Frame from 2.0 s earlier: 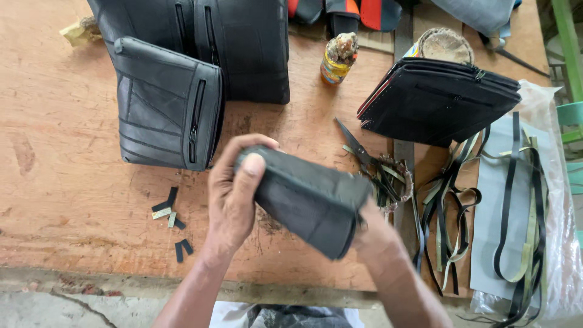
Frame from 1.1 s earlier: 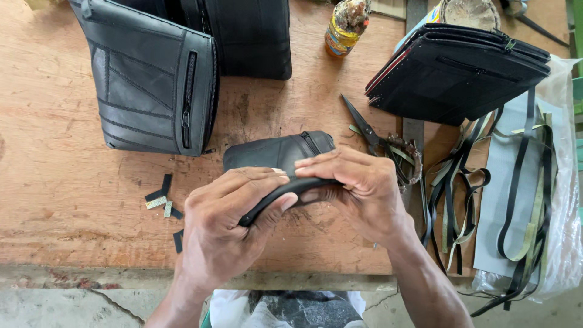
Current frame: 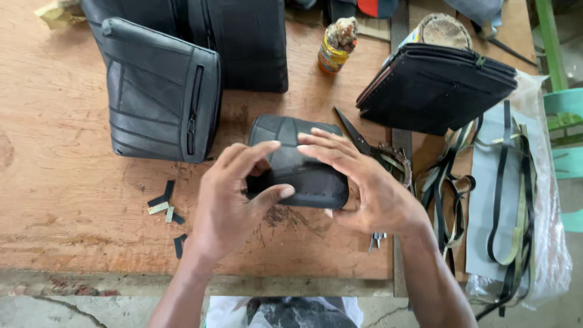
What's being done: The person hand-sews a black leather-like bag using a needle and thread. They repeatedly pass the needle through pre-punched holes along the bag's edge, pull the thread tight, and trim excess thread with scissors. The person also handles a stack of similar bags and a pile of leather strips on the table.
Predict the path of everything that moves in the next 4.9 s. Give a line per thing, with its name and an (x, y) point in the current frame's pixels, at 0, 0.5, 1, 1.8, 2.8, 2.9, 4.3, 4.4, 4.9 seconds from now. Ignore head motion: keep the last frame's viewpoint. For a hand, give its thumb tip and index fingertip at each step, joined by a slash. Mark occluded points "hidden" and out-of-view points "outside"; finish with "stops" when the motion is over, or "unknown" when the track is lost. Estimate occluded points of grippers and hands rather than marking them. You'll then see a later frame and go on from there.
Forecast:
black leather zip pouch: (297, 162) (318, 152) (316, 169) (320, 150) (330, 142) (332, 135) (323, 152) (325, 149) (326, 177)
left hand: (291, 193)/(275, 146) (309, 182)/(307, 138) (298, 191)/(292, 145) (307, 167)/(311, 123) (308, 152)/(309, 136) (284, 151)/(291, 134) (340, 184)/(335, 165) (344, 187)/(340, 157) (326, 213)/(306, 144)
right hand: (329, 214)/(302, 153) (335, 196)/(335, 142) (356, 156)/(368, 113) (336, 184)/(349, 122) (353, 166)/(391, 105) (348, 181)/(392, 107) (339, 184)/(337, 159) (346, 188)/(339, 165) (381, 187)/(347, 138)

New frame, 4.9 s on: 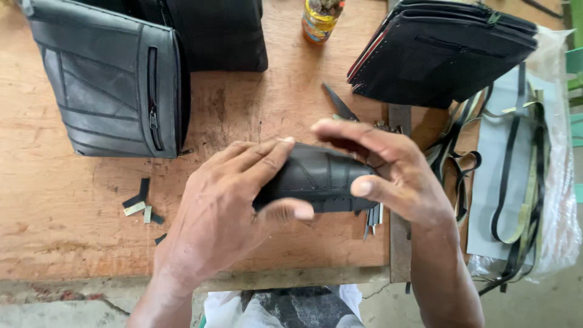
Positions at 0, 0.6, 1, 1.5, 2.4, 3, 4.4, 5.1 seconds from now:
black leather zip pouch: (308, 178) (296, 185) (304, 176) (299, 186) (298, 192) (309, 187) (349, 179) (306, 174)
left hand: (310, 217)/(284, 140) (318, 189)/(305, 169) (280, 182)/(266, 128) (292, 179)/(292, 156) (288, 213)/(278, 172) (321, 192)/(305, 154) (322, 249)/(283, 143) (280, 161)/(276, 135)
right hand: (366, 191)/(331, 131) (335, 192)/(326, 168) (342, 199)/(335, 144) (313, 184)/(315, 159) (325, 206)/(317, 162) (341, 201)/(334, 152) (366, 161)/(356, 147) (365, 172)/(346, 160)

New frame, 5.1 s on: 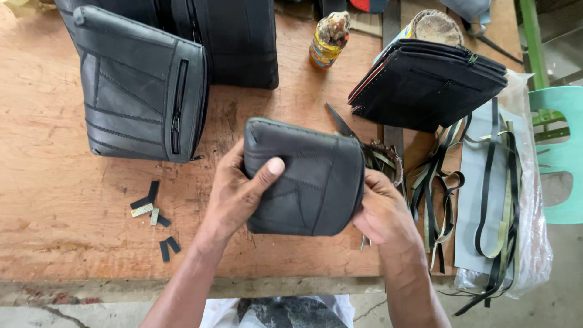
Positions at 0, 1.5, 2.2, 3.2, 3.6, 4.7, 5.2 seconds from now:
black leather zip pouch: (304, 179) (260, 145) (327, 153) (278, 126) (251, 108) (212, 73) (203, 66)
black patchwork leather zip pouch: (144, 87) (144, 87) (144, 87) (155, 87) (179, 104) (132, 68) (110, 75)
left hand: (285, 162)/(280, 141) (165, 141)/(206, 126) (281, 190)/(229, 137) (145, 113)/(93, 83) (170, 124)/(151, 88) (129, 118)/(95, 87) (237, 115)/(214, 60)
right hand: (357, 179)/(340, 169) (314, 219)/(373, 128) (343, 198)/(343, 155) (315, 134)/(318, 111) (261, 106)/(268, 63) (222, 97)/(229, 54) (275, 128)/(271, 92)

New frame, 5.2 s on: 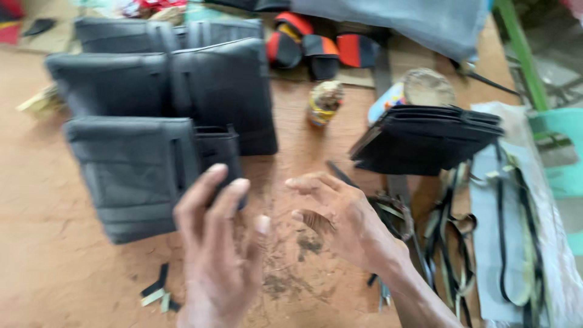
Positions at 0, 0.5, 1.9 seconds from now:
stack of flat black leather bag panels: (426, 139) (422, 161) (410, 167)
left hand: (260, 219)/(235, 181) (397, 194)/(428, 146) (390, 230)/(395, 209)
right hand: (296, 217)/(289, 185) (454, 144)/(451, 130) (410, 149)/(403, 139)

